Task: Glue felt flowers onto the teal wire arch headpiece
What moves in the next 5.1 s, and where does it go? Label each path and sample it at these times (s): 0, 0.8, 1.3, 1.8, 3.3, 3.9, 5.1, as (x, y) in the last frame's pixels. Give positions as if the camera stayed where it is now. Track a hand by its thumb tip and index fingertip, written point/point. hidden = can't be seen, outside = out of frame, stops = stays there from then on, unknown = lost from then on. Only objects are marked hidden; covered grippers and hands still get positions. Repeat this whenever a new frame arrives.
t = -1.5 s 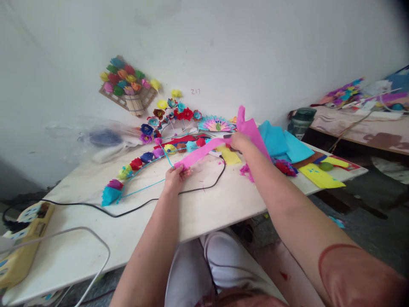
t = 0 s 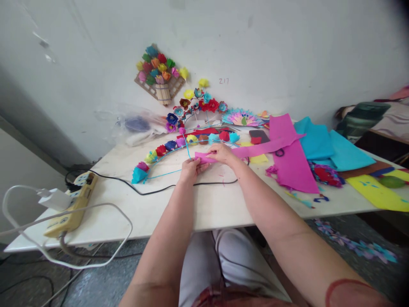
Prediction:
long pink felt strip: (251, 150) (251, 151) (250, 151) (250, 152) (240, 156) stops
left hand: (202, 159)/(201, 159) (200, 159)/(204, 158) (196, 159)/(203, 157) (197, 158)/(202, 157) (189, 157)/(193, 156) (187, 158)/(191, 156) (186, 159)/(189, 157)

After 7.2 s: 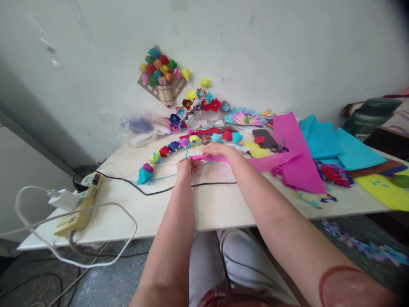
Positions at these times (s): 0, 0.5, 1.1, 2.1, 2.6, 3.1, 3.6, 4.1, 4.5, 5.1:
long pink felt strip: (254, 165) (254, 166) (255, 167) (257, 168) (257, 168) (240, 168) (250, 170) stops
left hand: (191, 158)/(193, 157) (191, 158)/(195, 158) (196, 158)/(198, 158) (201, 160)/(202, 162) (201, 161)/(201, 161) (197, 161)/(194, 159) (196, 159)/(192, 158) (191, 158)/(183, 161) (192, 159)/(189, 160) (194, 158)/(192, 158)
right hand: (202, 152)/(205, 156) (200, 154)/(208, 157) (198, 157)/(206, 157) (209, 161)/(210, 164) (206, 159)/(207, 162) (213, 148)/(217, 154) (206, 152)/(204, 156) stops

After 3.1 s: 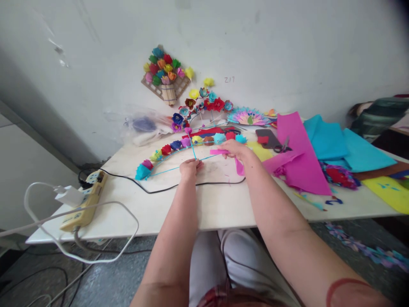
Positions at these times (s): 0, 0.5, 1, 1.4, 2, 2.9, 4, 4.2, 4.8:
long pink felt strip: (242, 168) (252, 170) stops
left hand: (199, 160)/(196, 159) (198, 158)/(194, 157) (194, 157)/(185, 160) (195, 158)/(191, 159) (196, 157)/(194, 158) (198, 159)/(197, 157) (200, 158)/(199, 157) stops
right hand: (216, 148)/(219, 153) (208, 151)/(207, 155) (206, 151)/(204, 155) (205, 151)/(203, 153) (207, 151)/(204, 154) (204, 151)/(208, 154) (195, 154)/(197, 154) (195, 155)/(197, 155) (197, 157)/(200, 157)

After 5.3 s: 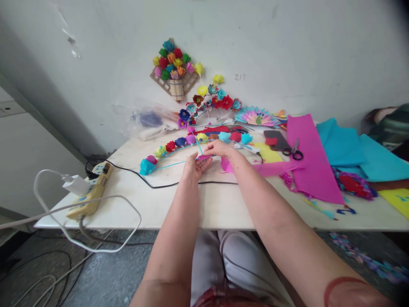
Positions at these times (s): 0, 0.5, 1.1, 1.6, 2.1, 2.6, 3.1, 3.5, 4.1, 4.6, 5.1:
long pink felt strip: (261, 170) (260, 169) (260, 170) (260, 170) (260, 170) (261, 170) (263, 170) (264, 170) (264, 170) (270, 169) (249, 171)
left hand: (199, 154)/(202, 154) (201, 158)/(203, 155) (201, 158)/(202, 156) (203, 160)/(204, 156) (204, 158)/(200, 161) (204, 161)/(206, 154) (205, 160)/(206, 151) (206, 161)/(211, 154) (207, 160)/(212, 158) (211, 157)/(215, 155) (209, 151)/(212, 149)
right hand: (204, 155)/(206, 155) (203, 156)/(205, 157) (202, 156)/(203, 156) (203, 156)/(203, 156) (204, 155)/(204, 155) (207, 156)/(205, 155) (209, 155)/(207, 153) (209, 156)/(206, 155) (209, 155)/(206, 152) (218, 152)/(210, 148) unknown

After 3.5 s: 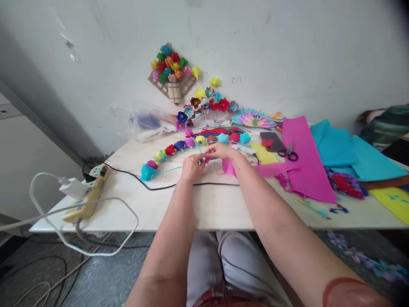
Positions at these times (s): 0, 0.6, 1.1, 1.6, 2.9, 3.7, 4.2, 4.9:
long pink felt strip: (259, 171) (260, 171) (266, 170) (245, 172) (247, 173) (244, 176) (253, 161) (245, 175)
left hand: (203, 162)/(208, 156) (204, 162)/(209, 159) (208, 158)/(212, 156) (206, 153)/(209, 151) (205, 150)/(208, 148) (206, 154)/(209, 152) (200, 148)/(202, 146) (209, 162)/(213, 160)
right hand: (206, 158)/(204, 157) (207, 157)/(203, 154) (215, 154)/(207, 150) unknown

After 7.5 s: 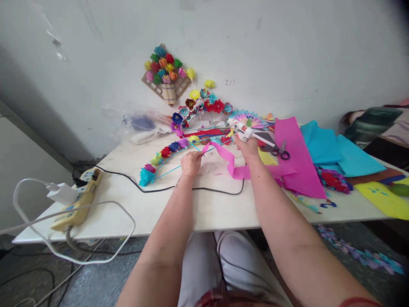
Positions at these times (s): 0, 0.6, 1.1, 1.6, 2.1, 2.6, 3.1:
white hot glue gun: (242, 130) (242, 135) (241, 134) (225, 139) (219, 138) (244, 134) (246, 140)
left hand: (201, 156)/(204, 153) (201, 158)/(203, 155) (201, 160)/(203, 157) (207, 155)/(203, 155) (213, 157)/(210, 151) (210, 158)/(208, 153) (207, 155)/(203, 155)
right hand: (234, 137)/(235, 136) (237, 145)/(239, 143) (236, 145)/(236, 144) (226, 150)/(227, 150) (220, 149)/(221, 149) (242, 141)/(245, 139) (251, 148)/(251, 145)

